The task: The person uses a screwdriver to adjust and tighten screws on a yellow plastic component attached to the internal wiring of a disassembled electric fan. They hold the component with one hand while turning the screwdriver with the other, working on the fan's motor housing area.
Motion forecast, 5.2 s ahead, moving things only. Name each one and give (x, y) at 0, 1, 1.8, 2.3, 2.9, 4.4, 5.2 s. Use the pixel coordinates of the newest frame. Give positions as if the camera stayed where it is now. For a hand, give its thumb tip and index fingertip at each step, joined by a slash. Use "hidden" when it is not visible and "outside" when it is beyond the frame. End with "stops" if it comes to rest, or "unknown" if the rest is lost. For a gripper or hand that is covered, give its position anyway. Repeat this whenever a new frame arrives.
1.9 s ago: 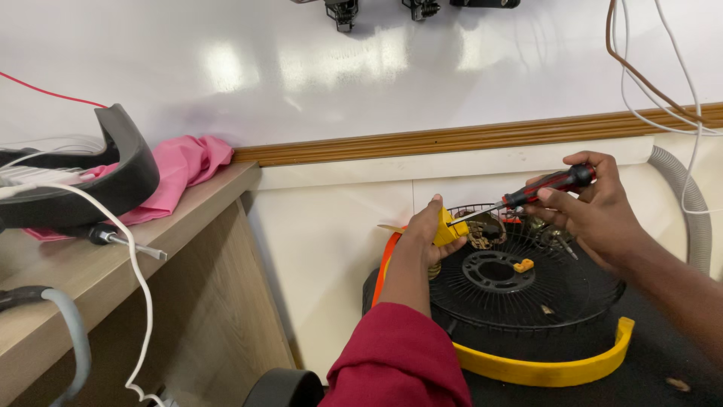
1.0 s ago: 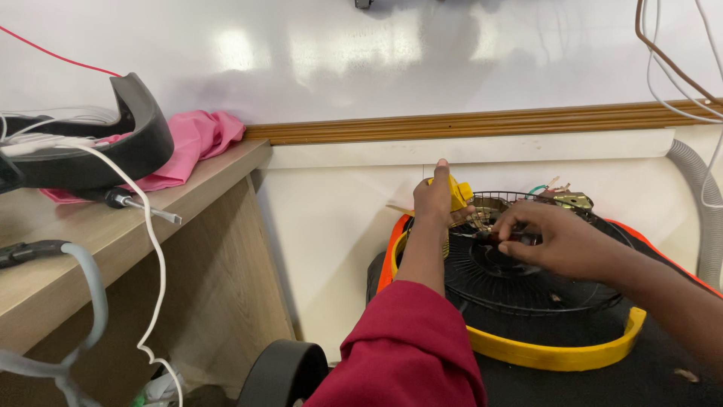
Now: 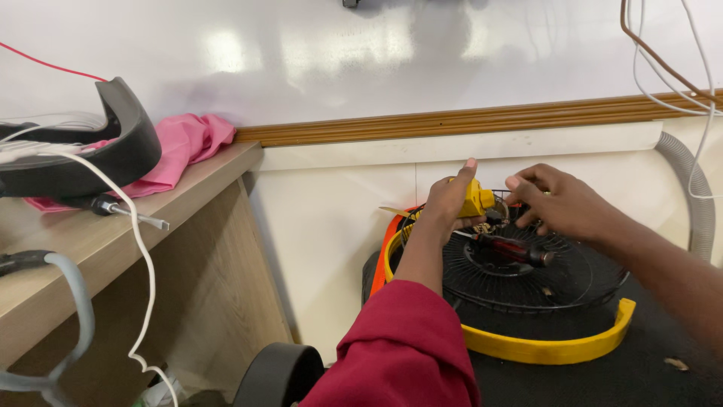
yellow plastic socket block: (472, 200) (489, 208) (494, 206) (498, 204) (501, 206) (488, 205) (481, 209)
small yellow knob: (487, 199) (504, 208) (510, 205) (512, 205) (517, 209) (508, 200) (501, 206)
left hand: (471, 160)/(473, 184) (499, 169)/(493, 193) (505, 169)/(500, 194) (511, 166)/(503, 191) (519, 167)/(507, 191) (481, 170)/(493, 190) (475, 176)/(487, 196)
right hand: (510, 179)/(514, 186) (510, 200)/(509, 219) (510, 210)/(512, 204) (515, 204)/(512, 203) (525, 193)/(514, 210) (513, 200)/(508, 213) (506, 208)/(499, 200)

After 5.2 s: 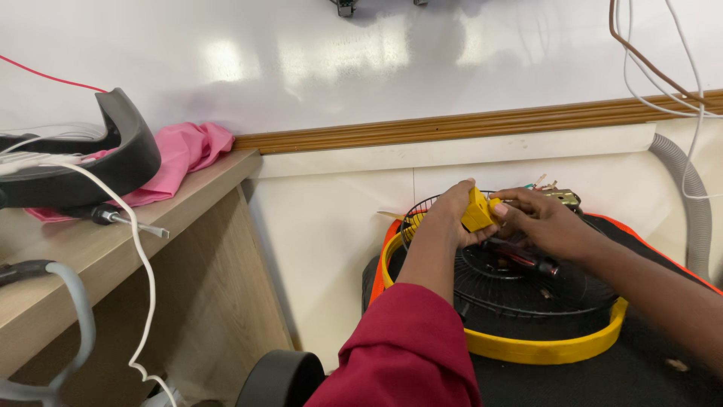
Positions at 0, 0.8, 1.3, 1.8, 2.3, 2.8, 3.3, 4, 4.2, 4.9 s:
small yellow knob: (495, 208) (503, 211) (504, 212) (502, 212) (500, 212) (499, 210) (501, 218) stops
left hand: (469, 179)/(481, 199) (482, 180)/(487, 199) (488, 180)/(488, 197) (485, 180)/(484, 196) (480, 179)/(481, 196) (479, 175)/(483, 193) (481, 182)/(482, 199) (484, 184)/(482, 200) stops
right hand: (500, 210)/(494, 203) (499, 217)/(496, 201) (502, 211)/(498, 206) (502, 213)/(502, 205) (500, 215)/(497, 209) (504, 218)/(501, 207) (508, 209)/(506, 209) (500, 226)/(497, 211) (507, 207)/(506, 211) (504, 216)/(501, 216)

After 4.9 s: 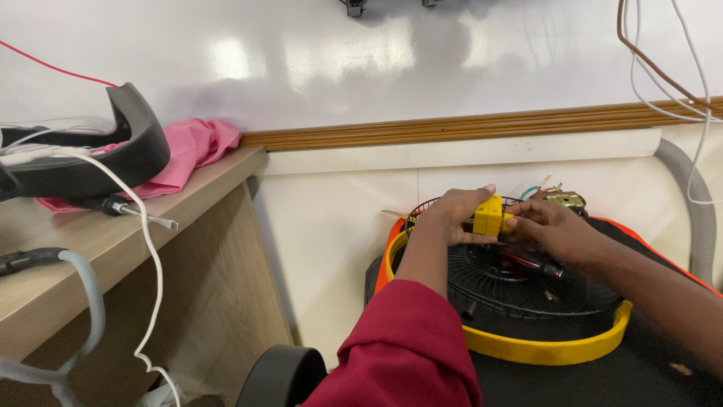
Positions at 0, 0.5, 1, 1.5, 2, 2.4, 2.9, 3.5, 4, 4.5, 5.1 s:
yellow plastic socket block: (488, 216) (487, 215) (491, 214) (487, 213) (490, 214) (488, 213) (489, 216) (491, 214) (495, 213) (487, 209) (505, 207)
small yellow knob: (507, 222) (508, 219) (512, 217) (507, 220) (512, 221) (509, 217) (511, 225) (512, 223) (515, 222) (509, 215) (528, 215)
left hand: (494, 186)/(491, 204) (491, 185)/(487, 201) (496, 184)/(494, 202) (492, 183)/(490, 199) (495, 183)/(492, 201) (492, 182)/(489, 201) (497, 186)/(492, 203) (498, 183)/(492, 201) (501, 182)/(497, 201) (492, 179)/(489, 197) (519, 177)/(514, 193)
right hand: (510, 218)/(507, 218) (505, 224)/(507, 214) (506, 220)/(510, 212) (512, 210)/(509, 212) (523, 204)/(513, 211) (513, 217)/(511, 208) (513, 215)/(509, 214) (518, 218)/(512, 218) (517, 209)/(510, 219) (518, 203)/(510, 205) (527, 193)/(512, 212)

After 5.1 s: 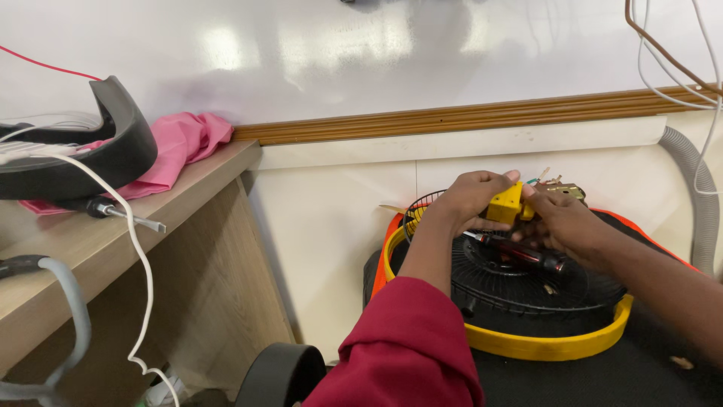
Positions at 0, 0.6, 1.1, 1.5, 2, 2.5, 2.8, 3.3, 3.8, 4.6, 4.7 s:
yellow plastic socket block: (505, 203) (459, 183) (488, 197) (500, 202) (501, 203) (502, 206) stops
small yellow knob: (528, 211) (482, 180) (513, 202) (520, 211) (521, 213) (522, 214) (520, 213) (522, 215) (519, 217) (520, 219) (523, 212)
left hand: (519, 173)/(513, 189) (452, 154)/(455, 165) (496, 168)/(490, 180) (514, 175)/(502, 187) (515, 175)/(501, 187) (516, 178)/(503, 190) stops
right hand: (527, 189)/(512, 208) (590, 169)/(583, 172) (521, 176)/(509, 201) (522, 198)/(519, 206) (525, 198)/(514, 208) (524, 201)/(516, 206) (532, 197)/(522, 207) (530, 199)/(518, 210) (520, 208)/(515, 208) (521, 208)/(514, 210) (520, 219)/(516, 207)

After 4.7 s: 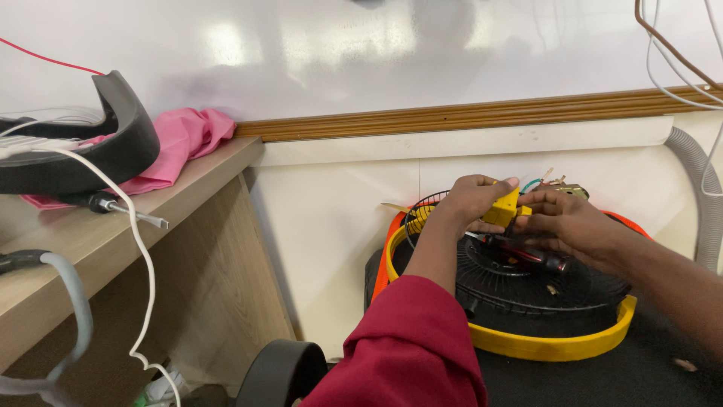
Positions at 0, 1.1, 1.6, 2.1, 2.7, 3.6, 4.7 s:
right hand: (521, 218)/(517, 206) (533, 197)/(518, 213) (531, 197)/(517, 208) (526, 199)/(520, 204) (534, 196)/(520, 209) (532, 201)/(522, 207) (532, 195)/(514, 209)

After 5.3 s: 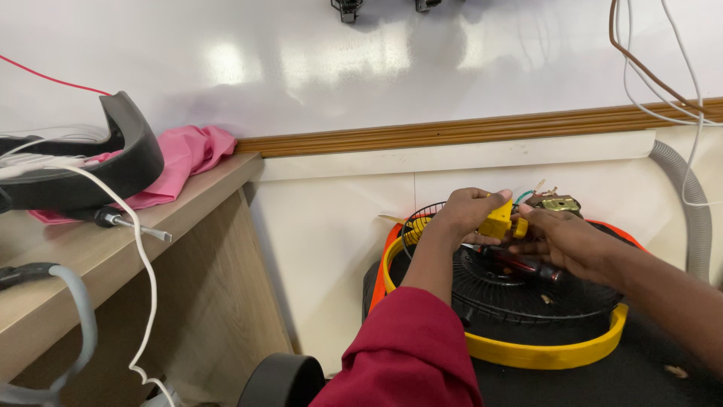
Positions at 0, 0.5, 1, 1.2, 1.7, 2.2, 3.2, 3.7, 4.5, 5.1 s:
yellow plastic socket block: (496, 219) (496, 220) (496, 217) (495, 217) (493, 220) (467, 202) (456, 204) (446, 207) (443, 201) (455, 207)
small yellow knob: (520, 228) (520, 229) (522, 227) (522, 222) (545, 214) (527, 244) (520, 242) stops
black two-pin plug: hidden hidden hidden hidden hidden hidden (489, 217) (499, 192) (484, 194) (479, 207)
left hand: (510, 191)/(495, 204) (510, 191)/(494, 205) (506, 187)/(498, 205) (505, 189)/(495, 206) (496, 189)/(490, 211) (458, 176)/(459, 192) (442, 181)/(448, 191) (425, 190)/(452, 198) (424, 179)/(449, 188) (444, 182)/(458, 195)
right hand: (523, 203)/(510, 220) (529, 208)/(516, 221) (522, 209)/(509, 221) (520, 227)/(513, 217) (536, 223)/(525, 209) (518, 238)/(519, 235) (493, 230)/(484, 213) (497, 205)/(497, 186) (487, 208)/(486, 185) (483, 221)/(481, 199)

